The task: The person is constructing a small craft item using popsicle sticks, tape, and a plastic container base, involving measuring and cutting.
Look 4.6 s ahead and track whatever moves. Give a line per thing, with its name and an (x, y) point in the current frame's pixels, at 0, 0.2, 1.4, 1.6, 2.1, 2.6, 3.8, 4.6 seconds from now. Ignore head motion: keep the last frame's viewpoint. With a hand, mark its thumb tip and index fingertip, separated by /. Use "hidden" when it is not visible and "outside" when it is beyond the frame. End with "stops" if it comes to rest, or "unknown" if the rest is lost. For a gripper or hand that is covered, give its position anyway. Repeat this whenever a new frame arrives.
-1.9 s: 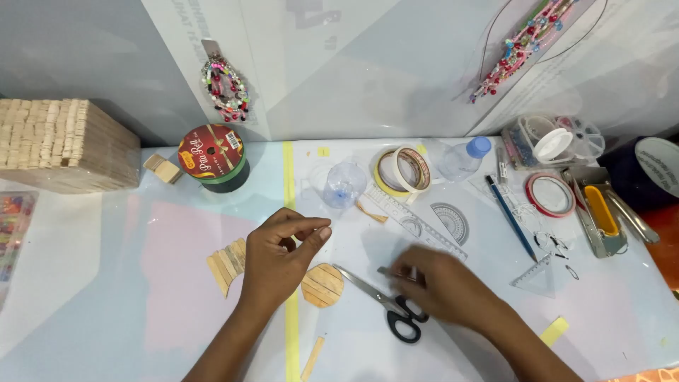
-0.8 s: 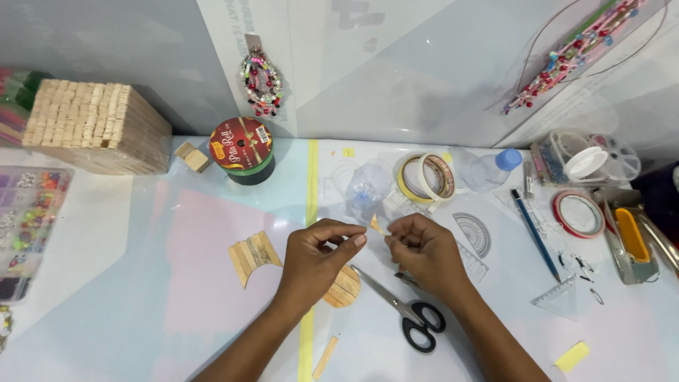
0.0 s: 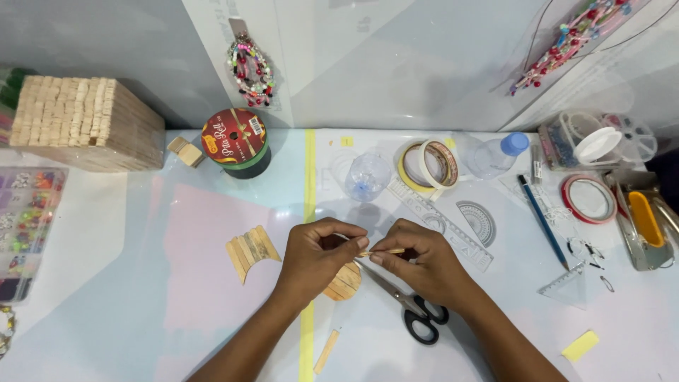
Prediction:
notched popsicle-stick panel: (251, 250) (251, 250) (251, 250) (251, 250) (251, 250) (264, 249) (203, 243) (203, 243)
left hand: (364, 246)/(366, 235) (366, 249)/(368, 239) (374, 250)/(371, 240) (377, 262)/(370, 255) (311, 219)/(318, 203) (255, 271)/(261, 241) (76, 148)/(87, 136) (79, 141)/(96, 135)

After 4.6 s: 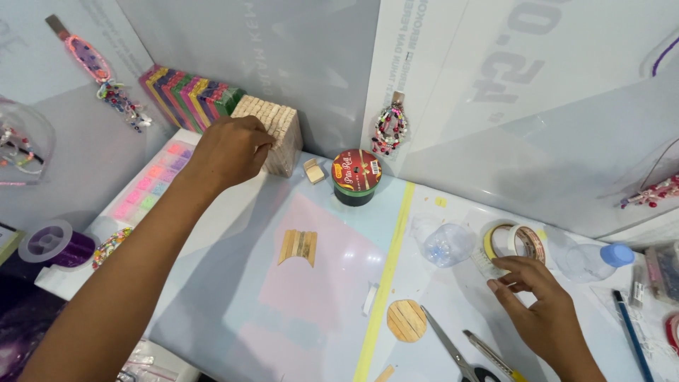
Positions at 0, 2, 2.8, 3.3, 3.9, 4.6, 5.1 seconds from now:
bunch of popsicle sticks: hidden hidden hidden hidden (273, 117) (321, 148) (404, 235)
left hand: (262, 144)/(272, 143) (260, 150)/(265, 146) (260, 130)/(261, 120) (263, 132)/(263, 123) (261, 127)/(264, 121) (256, 128)/(259, 120) (267, 140)/(274, 127)
right hand: (494, 286)/(492, 265) (607, 274)/(598, 255) (267, 153)/(267, 144) (278, 148)/(277, 143) (273, 136)/(269, 134) (324, 129)/(325, 130) (432, 238)/(434, 234)

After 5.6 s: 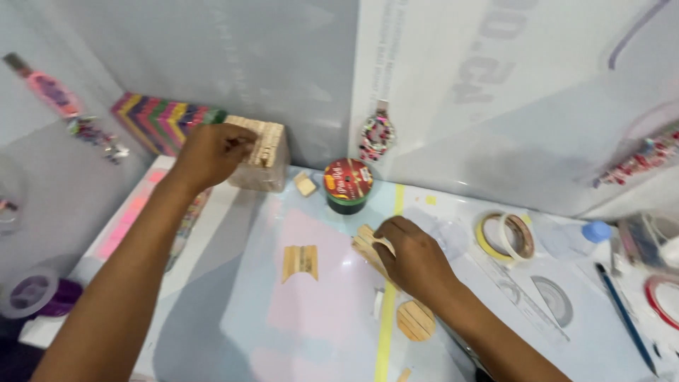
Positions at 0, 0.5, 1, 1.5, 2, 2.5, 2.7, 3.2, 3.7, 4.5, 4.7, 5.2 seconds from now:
bunch of popsicle sticks: (370, 248) (372, 251) (373, 254) (375, 256) (375, 256) (375, 256) (375, 256) (376, 254) (367, 252) (347, 247) stops
bunch of popsicle sticks: hidden hidden hidden (241, 143) (334, 198) (403, 239) (413, 241) (441, 228) stops
single popsicle stick: hidden hidden hidden hidden hidden hidden hidden hidden hidden (422, 238) (465, 216) (538, 221)
single popsicle stick: hidden hidden hidden hidden hidden hidden hidden hidden hidden (414, 238) (404, 237) (385, 234)
left hand: (247, 147)/(255, 137) (257, 144)/(256, 137) (255, 145)/(256, 141) (254, 146)/(254, 142) (254, 141)/(253, 133) (265, 135)/(272, 125) (344, 212)/(351, 211) (403, 291)/(416, 290) (402, 290)/(409, 288) (434, 242)/(432, 259) (413, 247)/(410, 261) (442, 268)/(448, 238)
right hand: (377, 248)/(375, 240) (267, 168)/(265, 159) (271, 170)/(274, 163) (258, 151)/(264, 143) (369, 209)/(373, 199) (418, 263)/(420, 264) (419, 267)/(416, 256) (426, 273)/(430, 278) (421, 276)/(422, 276) (449, 258)/(447, 265) (493, 246)/(486, 249) (539, 256)/(536, 254)

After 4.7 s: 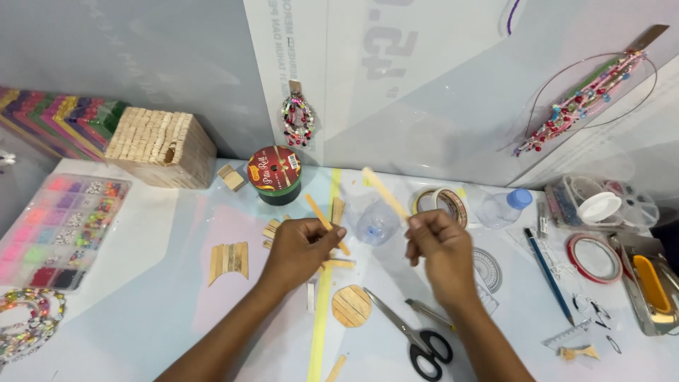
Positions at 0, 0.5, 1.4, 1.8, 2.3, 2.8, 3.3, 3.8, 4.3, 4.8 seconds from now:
clear plastic bottle base: (377, 224) (377, 224) (380, 233) stops
single popsicle stick: (387, 195) (459, 194) (377, 239) (373, 240) stops
single popsicle stick: (327, 223) (309, 221) stops
left hand: (337, 232)/(335, 246) (368, 250)/(373, 219) (377, 243)/(379, 247) (380, 245)/(378, 248) (375, 239)/(375, 243) (379, 243)/(378, 244) (375, 242)/(375, 244) stops
right hand: (415, 223)/(410, 226) (461, 229)/(458, 227) (406, 259)/(400, 256) (404, 263)/(403, 257) (408, 259)/(406, 254) (406, 262)/(406, 258) (418, 247)/(410, 256) (403, 258)/(402, 261) (429, 241)/(408, 256) (421, 245)/(405, 259)

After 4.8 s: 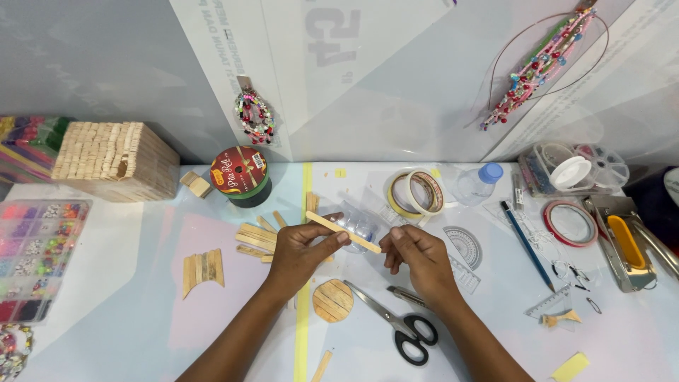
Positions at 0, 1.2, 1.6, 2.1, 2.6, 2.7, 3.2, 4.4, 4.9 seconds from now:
clear plastic bottle base: (358, 227) (357, 226) (360, 227) (360, 227) (360, 228) (360, 228) (360, 227) (359, 228) (346, 234)
single popsicle stick: (344, 231) (340, 227) (343, 230) (342, 229) (341, 230) (341, 230) (341, 231) (341, 231) (365, 218)
right hand: (395, 231)/(381, 247) (382, 248)/(379, 240) (381, 250)/(381, 245) (391, 235)/(383, 239) (392, 234)/(385, 239) (389, 237)/(382, 241) (386, 241)/(381, 241) (392, 232)/(382, 239) (378, 248)/(380, 241)

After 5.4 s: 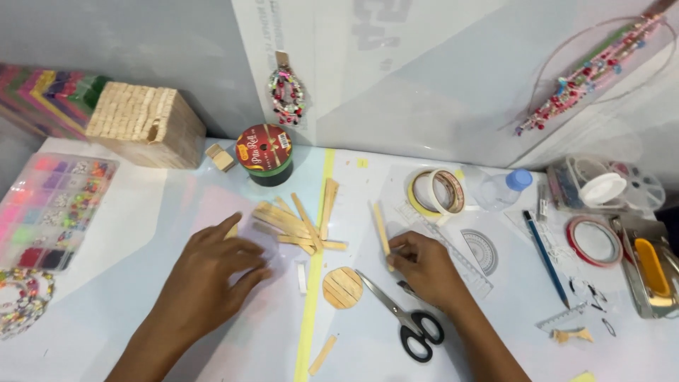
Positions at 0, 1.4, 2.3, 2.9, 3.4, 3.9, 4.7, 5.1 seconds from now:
yellow utility knife: (408, 289) (408, 289) (418, 290) (497, 340) stops
black-handled scissors: (403, 317) (403, 317) (403, 317) (403, 317) (403, 317) (403, 317) (440, 304) (506, 268)
round popsicle-stick disc: (343, 288) (343, 288) (343, 288) (343, 288) (343, 288) (343, 288) (294, 307) (242, 307)
clear plastic bottle base: (258, 251) (240, 258) (243, 250) stops
single popsicle stick: (307, 221) (307, 221) (299, 206) (366, 224) (372, 235) (376, 239) stops
left hand: (269, 273)/(267, 264) (234, 286)/(242, 257) (313, 252)/(331, 256) (363, 265)/(378, 266) (377, 262)/(369, 227) (371, 255)/(374, 226) (298, 324)/(288, 296) (230, 300)/(237, 293)
right hand: (390, 258)/(390, 251) (401, 247)/(401, 254) (420, 302)/(426, 292) (449, 278)/(453, 270) (396, 258)/(382, 229) (393, 262)/(384, 236) (433, 307)/(441, 307) (501, 270)/(510, 274)

